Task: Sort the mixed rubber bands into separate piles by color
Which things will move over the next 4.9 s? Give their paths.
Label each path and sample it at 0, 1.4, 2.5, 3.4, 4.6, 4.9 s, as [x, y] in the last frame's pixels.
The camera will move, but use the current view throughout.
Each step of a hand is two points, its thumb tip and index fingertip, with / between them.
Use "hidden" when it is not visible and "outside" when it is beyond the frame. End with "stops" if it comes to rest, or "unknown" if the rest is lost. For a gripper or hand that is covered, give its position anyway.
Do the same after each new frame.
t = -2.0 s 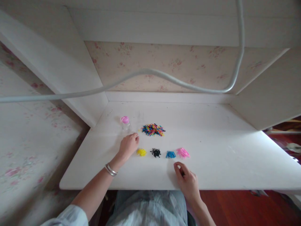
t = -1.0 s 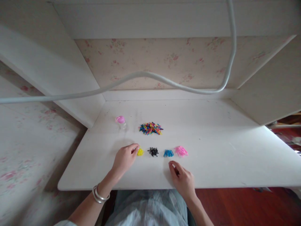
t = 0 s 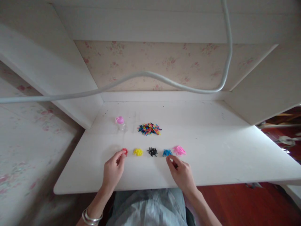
yellow rubber band: hidden hidden hidden hidden [144, 140] [138, 147]
left hand: [123, 155]/[125, 152] [117, 160]/[120, 159] [118, 160]/[121, 158] [151, 136]/[149, 137] [141, 140]/[142, 141] [137, 146]/[138, 149]
right hand: [168, 159]/[167, 159] [148, 148]/[148, 152] [149, 146]/[148, 150] [173, 164]/[169, 161] stops

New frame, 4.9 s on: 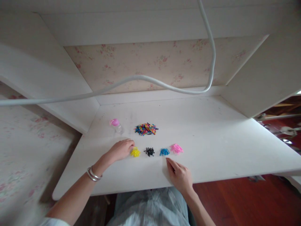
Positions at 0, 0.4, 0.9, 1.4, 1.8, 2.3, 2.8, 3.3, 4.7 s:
blue rubber band: hidden hidden hidden hidden hidden [154, 125] [160, 133] [162, 153] hidden
left hand: [133, 147]/[134, 150] [131, 148]/[133, 151] [118, 159]/[119, 157] [115, 163]/[117, 161] [115, 164]/[117, 162] [116, 164]/[117, 161] [116, 164]/[118, 162] [118, 164]/[119, 163] [123, 162]/[124, 160]
right hand: [170, 163]/[166, 160] [169, 164]/[166, 161] [161, 145]/[159, 144] [151, 129]/[151, 127] [151, 129]/[149, 126] [154, 125]/[154, 125] [162, 132]/[164, 133] [164, 156]/[163, 154] [167, 159]/[168, 156]

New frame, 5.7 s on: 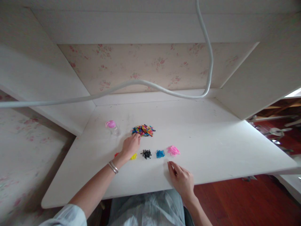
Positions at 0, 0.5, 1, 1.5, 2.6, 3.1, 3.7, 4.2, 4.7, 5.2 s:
blue rubber band: hidden [140, 135] [159, 151] hidden hidden hidden hidden hidden hidden hidden
left hand: [140, 138]/[139, 138] [139, 135]/[139, 135] [160, 149]/[160, 152] [145, 146]/[146, 148] [111, 168]/[113, 167] [112, 169]/[113, 167] [114, 169]/[115, 168] [127, 156]/[128, 157] [137, 139]/[136, 140] [137, 137]/[136, 138]
right hand: [170, 166]/[169, 165] [170, 165]/[169, 165] [170, 166]/[169, 165] [171, 165]/[169, 164] [150, 136]/[150, 135] [153, 137]/[153, 137] [165, 154]/[163, 157] [171, 161]/[169, 163] [170, 167]/[169, 166] [170, 168]/[169, 166]

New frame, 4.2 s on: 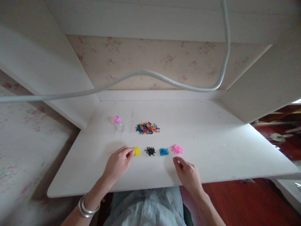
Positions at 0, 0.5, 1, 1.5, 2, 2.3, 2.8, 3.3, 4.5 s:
blue rubber band: hidden hidden hidden [145, 134] [163, 150] [164, 152] hidden hidden hidden
left hand: [133, 152]/[134, 153] [142, 136]/[141, 136] [142, 134]/[141, 135] [144, 136]/[144, 136] [162, 150]/[160, 153] [163, 151]/[161, 155] [136, 151]/[135, 151] [107, 158]/[105, 165] [111, 157]/[108, 165]
right hand: [175, 159]/[173, 161] [174, 165]/[172, 164] [174, 166]/[172, 164] [174, 165]/[172, 164] [175, 165]/[172, 164] [175, 166]/[173, 164] [173, 165]/[171, 164] [163, 140]/[161, 139] [164, 132]/[162, 134]

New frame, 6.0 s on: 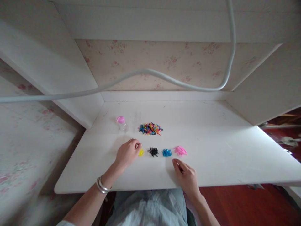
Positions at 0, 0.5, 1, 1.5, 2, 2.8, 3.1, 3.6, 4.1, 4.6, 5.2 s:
black rubber band: hidden hidden hidden [143, 133] [154, 152] hidden hidden hidden hidden hidden hidden
blue rubber band: hidden hidden hidden [145, 137] [145, 137] [145, 137] [145, 137] [144, 137] [145, 136] [156, 148] [165, 153]
left hand: [140, 144]/[139, 146] [143, 134]/[143, 134] [143, 135]/[143, 134] [143, 133]/[143, 134] [153, 153]/[153, 156] [117, 157]/[117, 155] [117, 157]/[117, 156] [117, 157]/[118, 156] [117, 157]/[117, 156] [118, 158]/[119, 156] [133, 148]/[134, 148]
right hand: [175, 163]/[172, 161] [174, 164]/[171, 162] [173, 164]/[171, 162] [173, 164]/[171, 162] [173, 164]/[171, 162] [158, 150]/[155, 151] [146, 140]/[146, 139] [144, 137]/[146, 138] [145, 136]/[146, 137] [158, 149]/[156, 151] [167, 153]/[165, 155]

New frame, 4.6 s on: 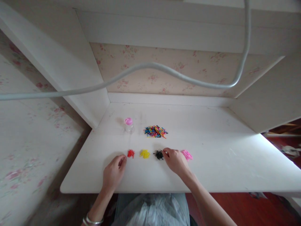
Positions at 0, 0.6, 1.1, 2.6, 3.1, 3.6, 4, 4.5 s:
blue rubber band: [163, 151] [172, 156] hidden hidden hidden hidden hidden hidden
left hand: [125, 159]/[125, 157] [141, 150]/[141, 150] [149, 138]/[149, 138] [143, 153]/[143, 153] [143, 148]/[143, 150] [142, 147]/[142, 149] [127, 153]/[127, 152] [119, 157]/[119, 156]
right hand: [165, 151]/[163, 154] [175, 156]/[172, 158] [188, 165]/[185, 164] [185, 167]/[182, 165] [186, 168]/[182, 166] [186, 167]/[183, 165] [170, 152]/[167, 153] [155, 137]/[156, 139]

